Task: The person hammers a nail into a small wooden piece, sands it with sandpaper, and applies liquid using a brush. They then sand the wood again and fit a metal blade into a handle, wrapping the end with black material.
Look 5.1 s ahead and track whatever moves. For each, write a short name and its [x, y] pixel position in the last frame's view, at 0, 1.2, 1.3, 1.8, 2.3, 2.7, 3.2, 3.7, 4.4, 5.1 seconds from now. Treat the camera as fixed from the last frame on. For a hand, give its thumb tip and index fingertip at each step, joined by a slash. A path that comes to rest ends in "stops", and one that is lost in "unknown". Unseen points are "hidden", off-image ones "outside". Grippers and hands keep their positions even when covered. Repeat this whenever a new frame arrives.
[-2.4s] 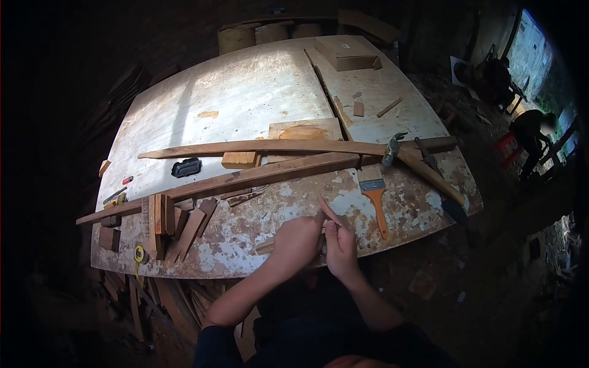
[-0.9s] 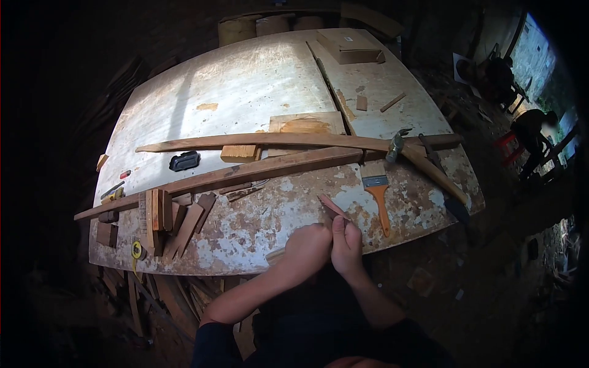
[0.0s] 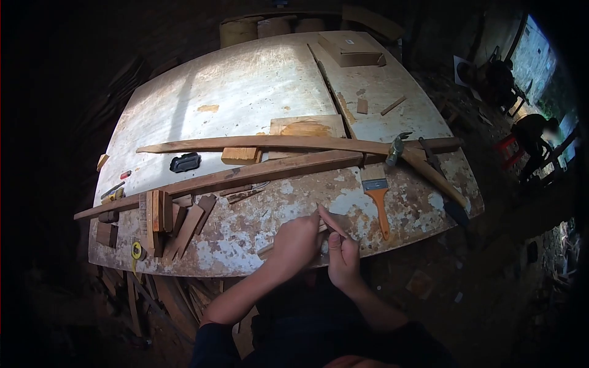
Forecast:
small wooden stick: [293, 239] [291, 229] [298, 224] [300, 228] [301, 232] [306, 226] [307, 227] [312, 215] [304, 221] [306, 217]
green sandpaper: [331, 222] [313, 208] [299, 221] [316, 217] [314, 218] [320, 212] [318, 209] [298, 226] [320, 205] [293, 233]
left hand: [321, 232]/[314, 224] [283, 247]/[275, 232] [286, 244]/[280, 228] [289, 247]/[284, 229] [288, 252]/[286, 230] [294, 247]/[291, 226] [298, 248]/[294, 226] [296, 245]/[291, 224] [296, 244]/[289, 224] [288, 246]/[286, 225]
right hand: [332, 229]/[324, 208] [317, 229]/[313, 207] [298, 245]/[290, 222] [300, 240]/[308, 207] [291, 249]/[309, 206] [301, 233]/[322, 197] [301, 230]/[315, 194] [285, 253]/[296, 209] [300, 230]/[318, 194] [281, 269]/[289, 219]

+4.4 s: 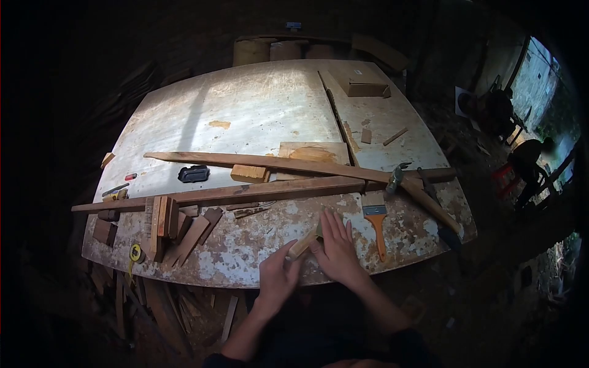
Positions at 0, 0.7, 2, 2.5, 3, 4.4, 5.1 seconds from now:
green sandpaper: [324, 225] [299, 249] [300, 241] [305, 231] [309, 230] [309, 235] [304, 244]
left hand: [299, 260]/[295, 241] [292, 261]/[291, 242] [297, 254]/[289, 242] [291, 250]/[292, 246] [292, 251]/[292, 250] [297, 259]/[292, 243] [297, 263]/[293, 245]
right hand: [304, 247]/[322, 216] [286, 281]/[296, 236] [283, 273]/[292, 232] [289, 261]/[295, 223] [293, 253]/[304, 218] [295, 262]/[304, 226] [289, 275]/[301, 233]

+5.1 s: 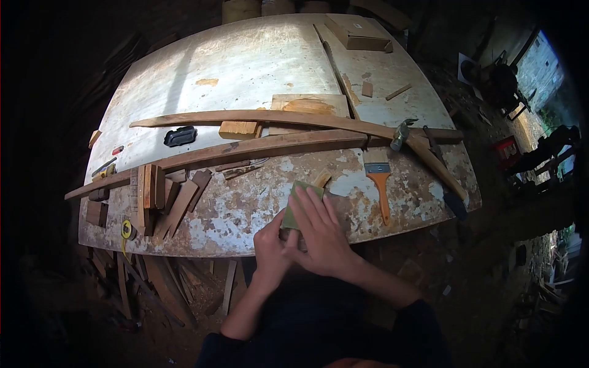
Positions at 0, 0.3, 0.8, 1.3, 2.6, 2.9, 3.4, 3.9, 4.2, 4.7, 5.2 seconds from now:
small wooden stick: [309, 197] [308, 193] [307, 192] [308, 191] [265, 173] [259, 128] [271, 81] [264, 92] [264, 78] [263, 80] [258, 71]
green sandpaper: [301, 205] [295, 212] [295, 212] [296, 211] [257, 184] stops
orange-handled paintbrush: [379, 179] [379, 179] [379, 179] [379, 179] [381, 179] [378, 180] [344, 18] [324, 43] [325, 50] [306, 67] [290, 51]
left hand: [294, 227]/[288, 207] [296, 226]/[288, 209] [296, 226]/[289, 209] [293, 228]/[286, 209] [255, 189]/[248, 169] [248, 136]/[239, 124] [271, 58]/[257, 62] [259, 67]/[248, 79] [255, 59]/[253, 66] [258, 61]/[250, 57] [251, 58]/[245, 57]
right hand: [284, 242]/[297, 194] [282, 244]/[294, 196] [280, 250]/[287, 204] [283, 252]/[288, 203] [371, 200]/[385, 171] [379, 207]/[384, 175] [376, 42]/[371, 39] [366, 21]/[355, 32] [340, 29]/[336, 40] [322, 40]/[318, 51] [321, 33]/[315, 44]

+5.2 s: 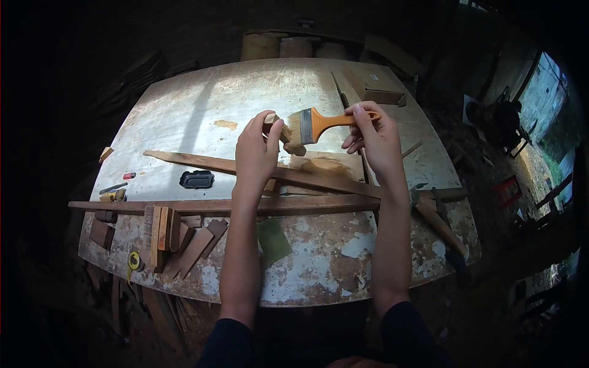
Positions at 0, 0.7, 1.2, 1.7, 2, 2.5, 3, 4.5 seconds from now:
small wooden stick: [285, 135] [294, 152] [296, 156] [296, 154] [298, 154] [297, 151] stops
orange-handled paintbrush: [321, 123] [344, 146] [332, 145] [330, 143] [333, 148] [332, 132] [331, 128] [327, 129]
left hand: [280, 122]/[273, 118] [288, 135]/[284, 126] [296, 132]/[281, 118] [299, 133]/[288, 116] [299, 135]/[287, 118] [290, 138]/[282, 118] [298, 136]/[286, 122] [297, 133]/[284, 132]
right hand: [353, 108]/[345, 117] [355, 115]/[351, 123] [353, 114]/[347, 124] [361, 110]/[353, 121] [350, 118]/[345, 131] [363, 107]/[352, 118] [365, 102]/[354, 113] [361, 105]/[351, 113]

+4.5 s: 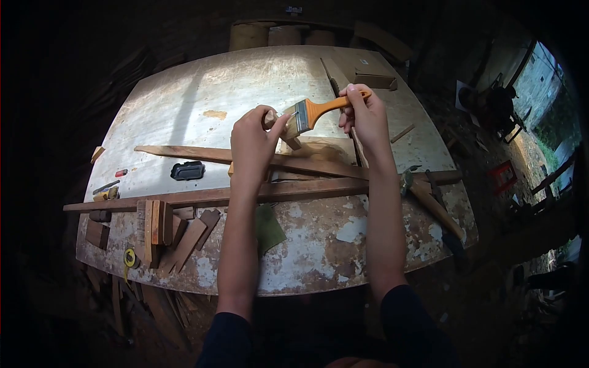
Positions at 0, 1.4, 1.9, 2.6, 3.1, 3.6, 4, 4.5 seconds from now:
small wooden stick: [284, 132] [273, 139] [273, 137] [275, 137] [278, 139] [278, 139] [279, 124] [281, 131]
orange-handled paintbrush: [316, 110] [305, 142] [317, 105] [304, 129] [305, 120] [308, 117] [305, 126] [307, 127]
left hand: [285, 117]/[272, 116] [272, 114]/[261, 109] [277, 114]/[263, 108] [280, 114]/[266, 128] [283, 116]/[259, 136] [289, 120]/[263, 140] [287, 126]/[273, 140] [283, 130]/[262, 102]
right hand: [350, 86]/[340, 95] [313, 112]/[312, 125] [344, 92]/[332, 98] [323, 104]/[316, 115] [333, 96]/[323, 110] [335, 94]/[323, 107] [320, 104]/[314, 115] [324, 107]/[316, 119]

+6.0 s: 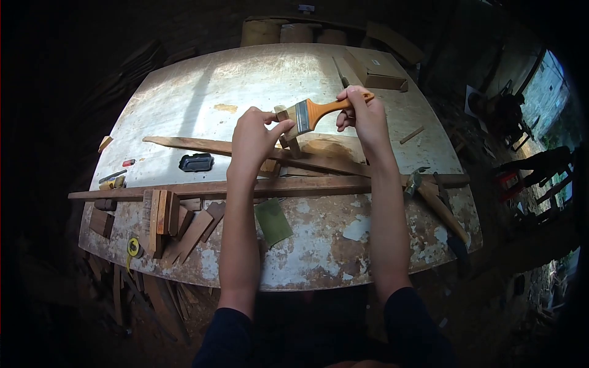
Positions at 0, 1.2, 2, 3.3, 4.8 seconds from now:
small wooden stick: [288, 132] [290, 136] [281, 141] [284, 137] [292, 141]
orange-handled paintbrush: [317, 111] [319, 110] [305, 124] stops
left hand: [292, 122]/[273, 119] [296, 123]/[278, 132] [281, 110]/[275, 112] [278, 112]/[272, 105] [296, 103]/[277, 107]
right hand: [346, 90]/[335, 101] [345, 86]/[335, 98] [326, 101]/[316, 113] [326, 101]/[318, 116] [314, 105]/[309, 120]

